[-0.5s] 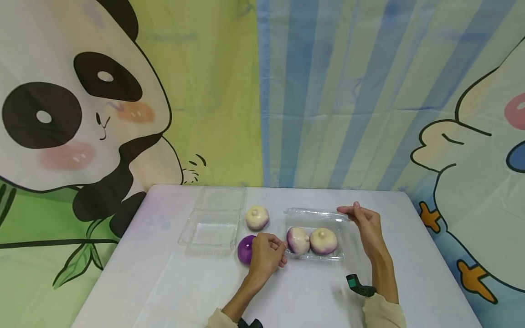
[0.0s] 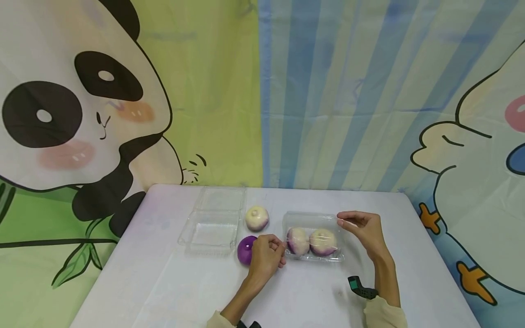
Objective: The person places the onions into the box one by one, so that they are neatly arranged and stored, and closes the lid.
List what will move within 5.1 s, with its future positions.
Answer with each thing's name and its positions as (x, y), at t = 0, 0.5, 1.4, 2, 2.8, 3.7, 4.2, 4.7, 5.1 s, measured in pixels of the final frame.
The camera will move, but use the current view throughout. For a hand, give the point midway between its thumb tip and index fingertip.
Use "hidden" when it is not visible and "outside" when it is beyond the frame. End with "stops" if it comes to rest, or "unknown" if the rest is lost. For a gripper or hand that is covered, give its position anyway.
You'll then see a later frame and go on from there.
right hand: (338, 219) (336, 222) (338, 222) (344, 233) (342, 259) stops

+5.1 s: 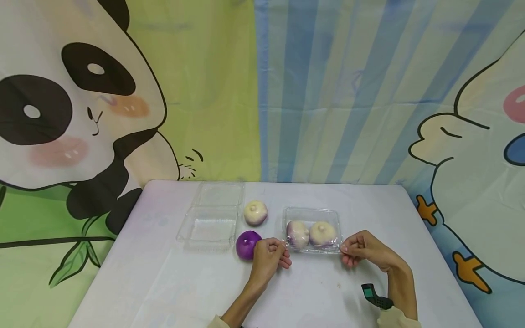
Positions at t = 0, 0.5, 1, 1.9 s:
clear plastic clamshell box with two onions: (312, 231) (323, 232) (337, 233) (356, 237)
left hand: (285, 249) (306, 260) (345, 271) (379, 283)
right hand: (342, 255) (362, 228) (401, 201) (415, 202)

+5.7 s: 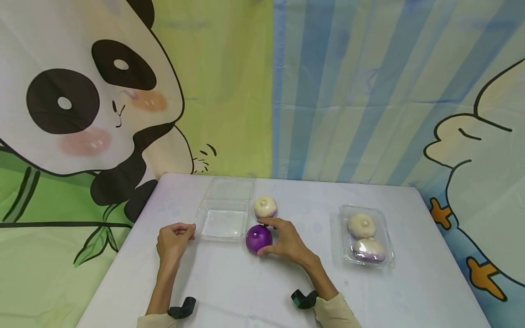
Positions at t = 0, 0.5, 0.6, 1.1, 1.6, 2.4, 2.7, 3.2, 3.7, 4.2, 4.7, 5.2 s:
purple onion: (259, 239) (259, 239) (259, 239) (262, 238) (262, 236) (259, 232) (258, 232) (255, 230) (250, 228) (247, 227) (245, 224) (241, 223)
right hand: (256, 239) (256, 241) (256, 241) (258, 240) (259, 237) (256, 234) (254, 233) (251, 231) (247, 230) (244, 228) (241, 226) (237, 224)

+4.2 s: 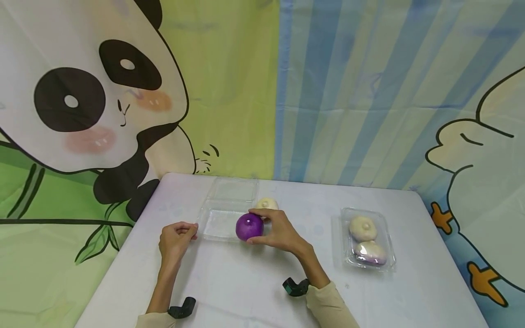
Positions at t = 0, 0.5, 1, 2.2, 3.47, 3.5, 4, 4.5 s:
purple onion: (249, 228) (247, 224) (243, 223) (230, 220) (219, 223) stops
right hand: (246, 229) (243, 226) (239, 224) (226, 219) (214, 222) stops

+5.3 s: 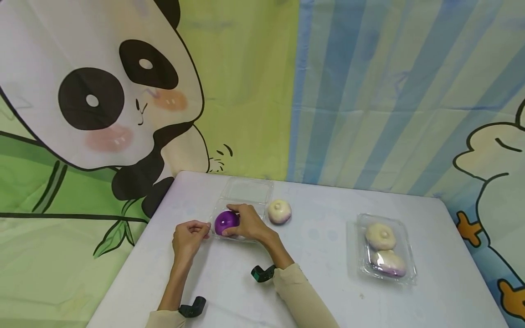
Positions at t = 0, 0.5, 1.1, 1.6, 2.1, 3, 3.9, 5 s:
right hand: (222, 220) (223, 216) (231, 210) (239, 209) (249, 209) (267, 207) (273, 208) (277, 211)

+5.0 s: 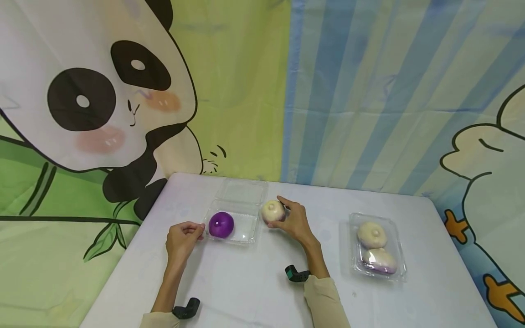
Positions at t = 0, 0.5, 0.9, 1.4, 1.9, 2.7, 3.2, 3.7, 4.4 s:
white onion with purple base: (273, 212) (273, 212) (273, 211) (274, 212) (275, 211) (276, 209) (275, 208) (272, 209) (261, 213)
right hand: (270, 212) (272, 212) (272, 211) (272, 212) (273, 211) (274, 210) (274, 208) (270, 209) (260, 213)

